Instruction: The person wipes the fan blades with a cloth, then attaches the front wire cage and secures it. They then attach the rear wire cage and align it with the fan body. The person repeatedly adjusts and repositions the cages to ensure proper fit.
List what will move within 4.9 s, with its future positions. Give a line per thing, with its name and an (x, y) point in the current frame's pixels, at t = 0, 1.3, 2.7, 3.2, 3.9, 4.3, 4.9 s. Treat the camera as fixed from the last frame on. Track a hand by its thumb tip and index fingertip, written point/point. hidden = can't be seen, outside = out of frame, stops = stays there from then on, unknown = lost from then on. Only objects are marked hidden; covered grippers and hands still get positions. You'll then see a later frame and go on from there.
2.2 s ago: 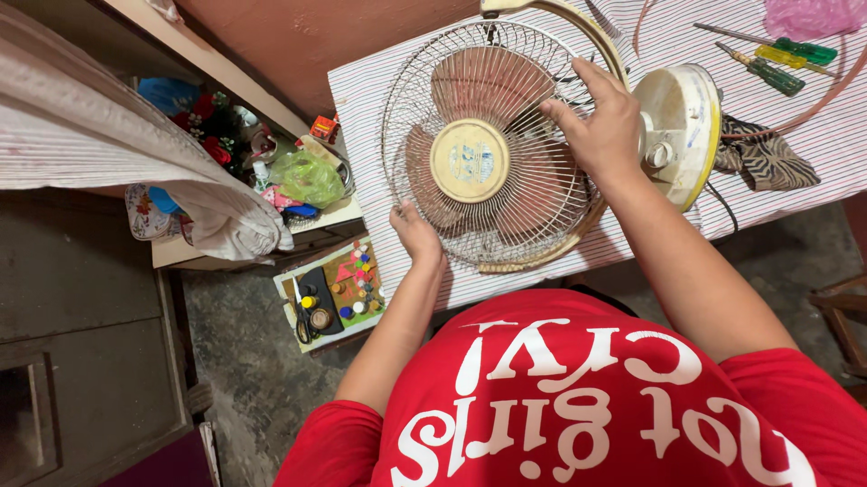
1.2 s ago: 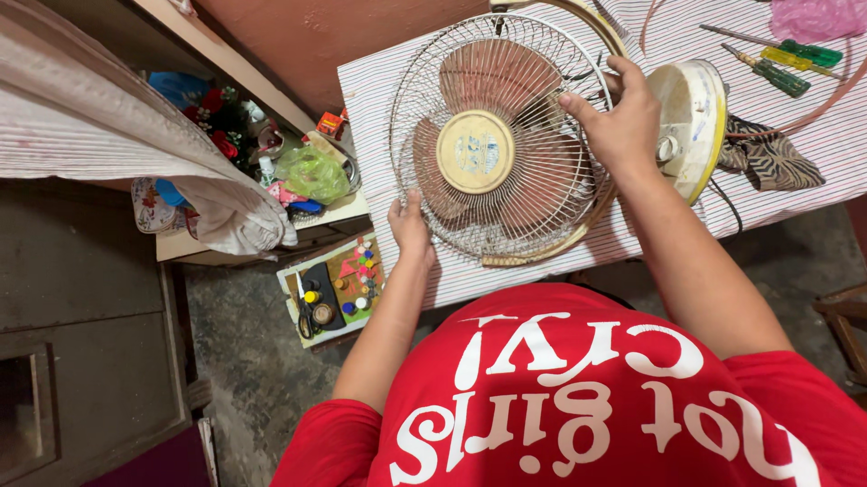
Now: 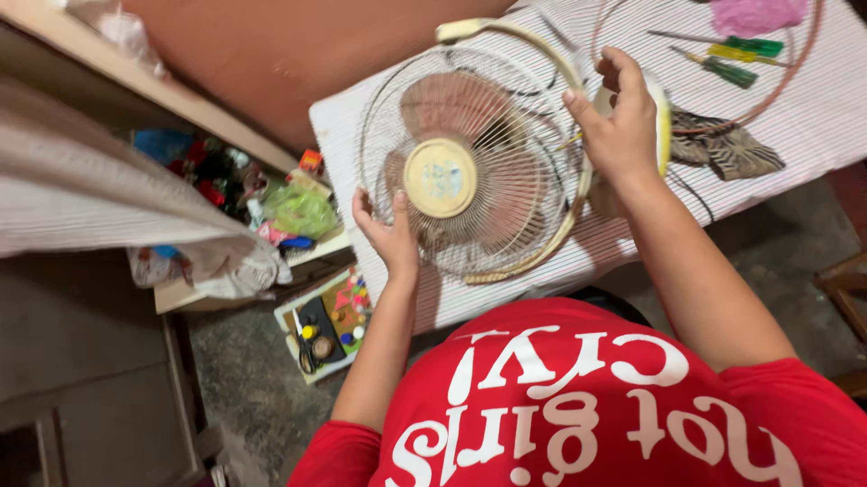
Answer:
front wire cage with cream hub: (446, 176) (429, 160) stops
pink plastic rim ring: (707, 30) (696, 9) outside outside (447, 110) (490, 97) (481, 115)
left hand: (401, 198)/(360, 193) (765, 1)/outside outside unknown
right hand: (564, 97)/(605, 52) (769, 38)/(797, 21) outside outside outside outside outside

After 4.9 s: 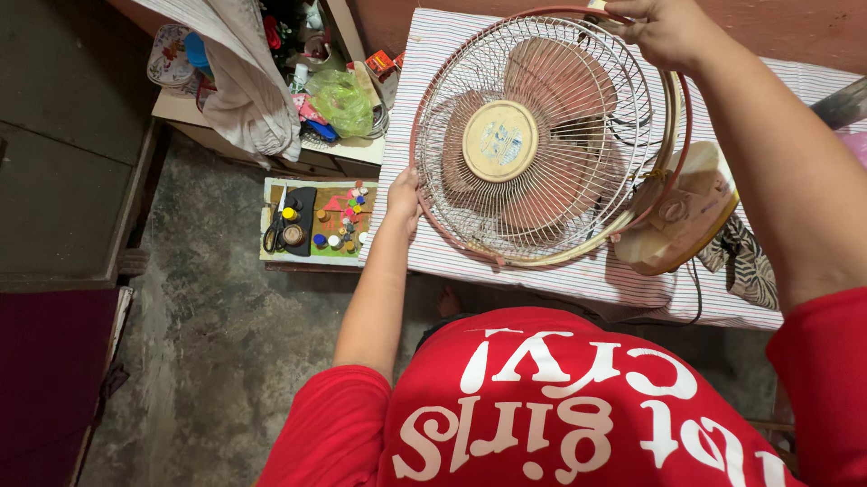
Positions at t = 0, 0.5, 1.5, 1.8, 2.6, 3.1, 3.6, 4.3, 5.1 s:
table fan with pink blades: (583, 157) (583, 157) (583, 157) (583, 157) (583, 157) (583, 157) (583, 157) (581, 159) (634, 87)
front wire cage with cream hub: (505, 141) (505, 141) (516, 141) (516, 141) (512, 142) (518, 143) (519, 141) (524, 136) (670, 59)
pink plastic rim ring: (549, 135) (547, 139) (542, 139) (542, 140) (533, 142) (531, 144) (538, 141) (539, 135) (641, 16)
left hand: (414, 172)/(425, 164) (416, 176)/(433, 169) (414, 171)/(433, 169) (413, 170)/(433, 170) (414, 186)/(434, 184) (415, 189)/(432, 189) (419, 186)/(434, 182) (412, 173)/(427, 166) outside
right hand: (617, 30)/(607, 8) (624, 46)/(610, 27) (627, 47)/(622, 48) (632, 47)/(628, 51) (635, 62)/(628, 57) (639, 72)/(638, 66) (654, 76)/(650, 67) (663, 73)/(662, 63) (738, 106)/(732, 84)

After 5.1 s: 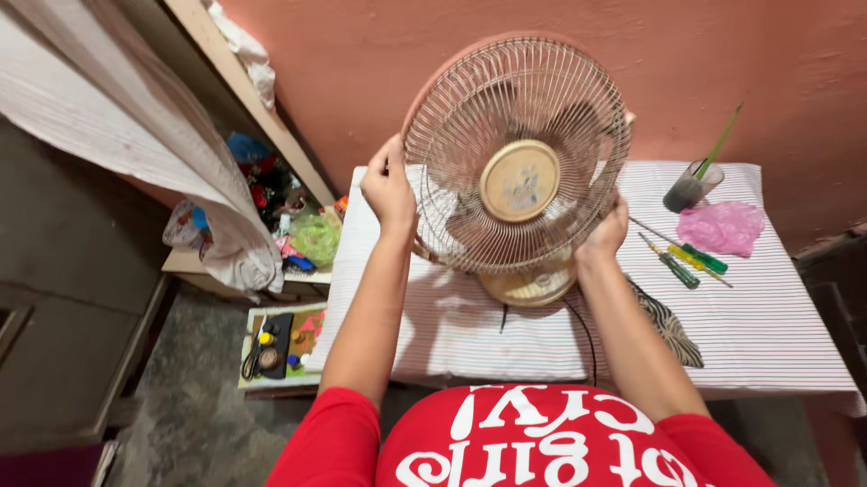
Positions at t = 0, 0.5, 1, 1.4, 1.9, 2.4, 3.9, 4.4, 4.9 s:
table fan with pink blades: (520, 192) (513, 197) (531, 194) (538, 195) (525, 192) stops
front wire cage with cream hub: (519, 173) (525, 203) (529, 198) (524, 204) (525, 206) (529, 225) (531, 215) (533, 239) (539, 230)
pink plastic rim ring: (515, 149) (524, 167) (528, 162) (524, 160) (522, 163) (519, 170) (515, 160) (522, 162) (530, 156)
left hand: (394, 139)/(397, 132) (417, 155)/(416, 144) (421, 152)/(418, 143) (411, 156)/(408, 148) (409, 156)/(407, 151) (402, 175)/(408, 168) (410, 165)/(409, 156) (412, 169)/(409, 157) (423, 179)/(412, 159)
right hand: (617, 193)/(607, 180) (597, 234)/(606, 222) (637, 121)/(639, 103) (589, 76)/(584, 67) (592, 77)/(587, 70) (590, 79)/(589, 71) (556, 166)/(587, 114) (585, 202)/(614, 162) (601, 174)/(621, 143)

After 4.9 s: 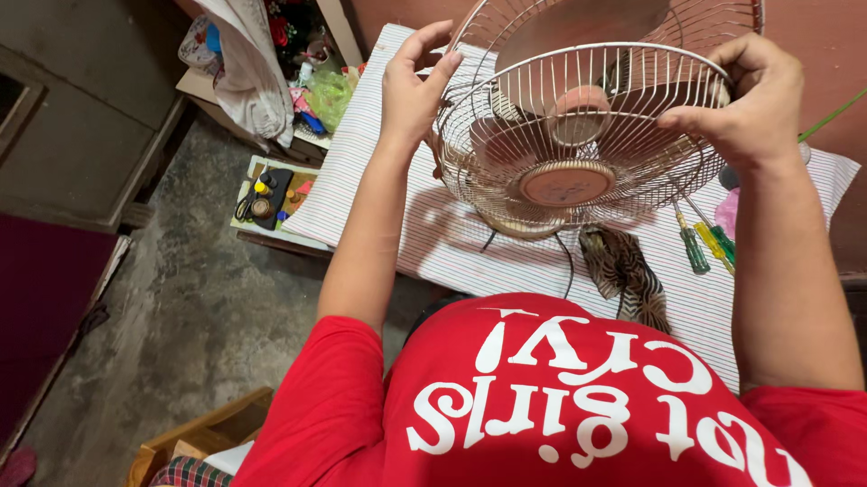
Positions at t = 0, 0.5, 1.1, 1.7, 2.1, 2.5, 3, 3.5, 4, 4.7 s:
front wire cage with cream hub: (569, 162) (581, 161) (614, 189) (729, 225) (765, 255) (742, 219) (702, 169) (597, 101) (563, 111) (558, 112)
pink plastic rim ring: (593, 68) (592, 65) (607, 69) (597, 79) (575, 83) (571, 74) (589, 72) (586, 53) (566, 76) (566, 76)
left hand: (457, 59)/(451, 29) (446, 92)/(440, 59) (446, 90)/(443, 56) (398, 46)/(400, 33) (405, 124)/(395, 113) (419, 145)/(408, 142) (439, 128)/(401, 95) (461, 102)/(423, 67) (449, 89)/(412, 51) (445, 90)/(412, 60)
right hand: (668, 116)/(709, 82) (686, 130)/(731, 95) (724, 178)/(777, 138) (765, 206)/(818, 165) (779, 215)/(829, 174) (778, 188)/(822, 144) (809, 110)/(854, 48) outside (727, 94)/(731, 44) (712, 87)/(722, 51)

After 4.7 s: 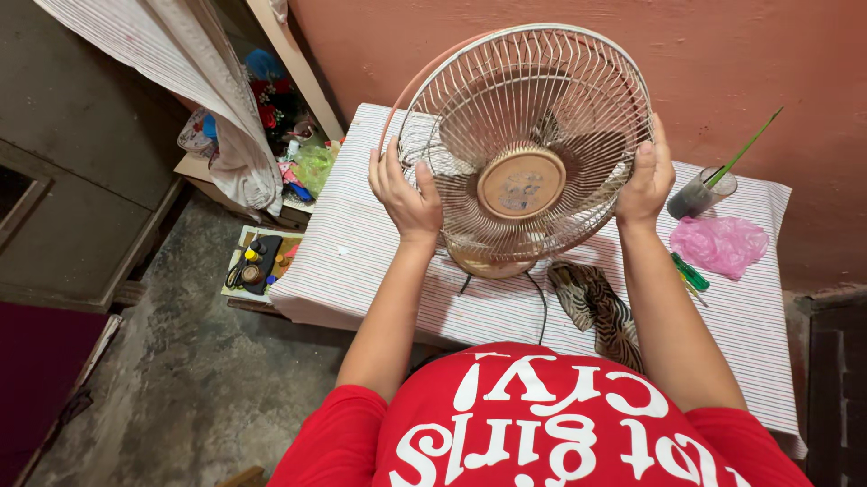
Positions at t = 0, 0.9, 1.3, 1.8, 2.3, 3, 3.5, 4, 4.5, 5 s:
right hand: (648, 145)/(654, 115) (654, 121)/(645, 127) (661, 127)/(650, 129) (680, 122)/(653, 113) (604, 22)/(577, 30) (598, 82)/(619, 78) (569, 100)/(614, 77) (545, 118)/(599, 46) (553, 129)/(581, 36) (558, 131)/(588, 54)

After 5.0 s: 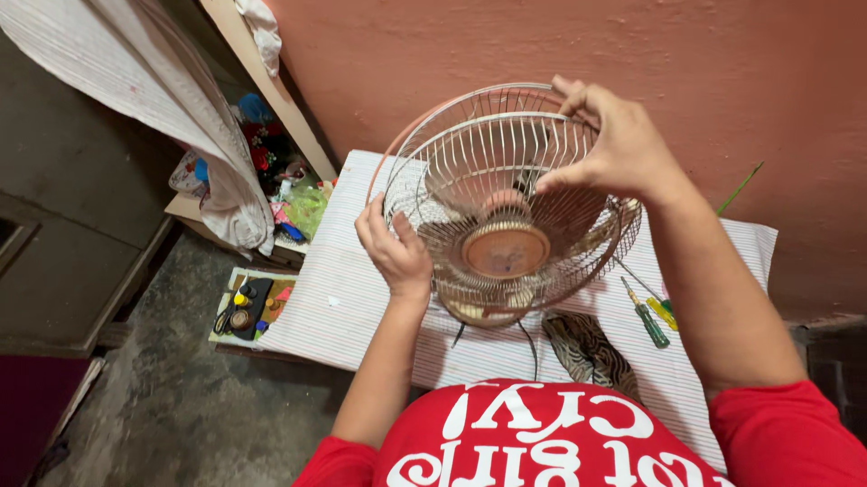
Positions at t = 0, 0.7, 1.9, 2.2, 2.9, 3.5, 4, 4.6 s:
front wire cage with cream hub: (507, 239) (501, 230) (508, 267) (499, 260) (500, 224) stops
left hand: (399, 211)/(380, 193) (390, 185)/(385, 182) (446, 277)/(406, 226) (422, 273)/(386, 227) (400, 201)/(377, 172) (404, 194)/(384, 166) (402, 193)/(384, 169) (429, 203)/(381, 171)
right hand: (543, 189)/(567, 117) (545, 164)/(566, 104) (619, 237)/(617, 174) (631, 246)/(627, 209) (619, 208)/(623, 178) (625, 206)/(631, 178) (623, 207)/(631, 181) (618, 207)/(621, 185)

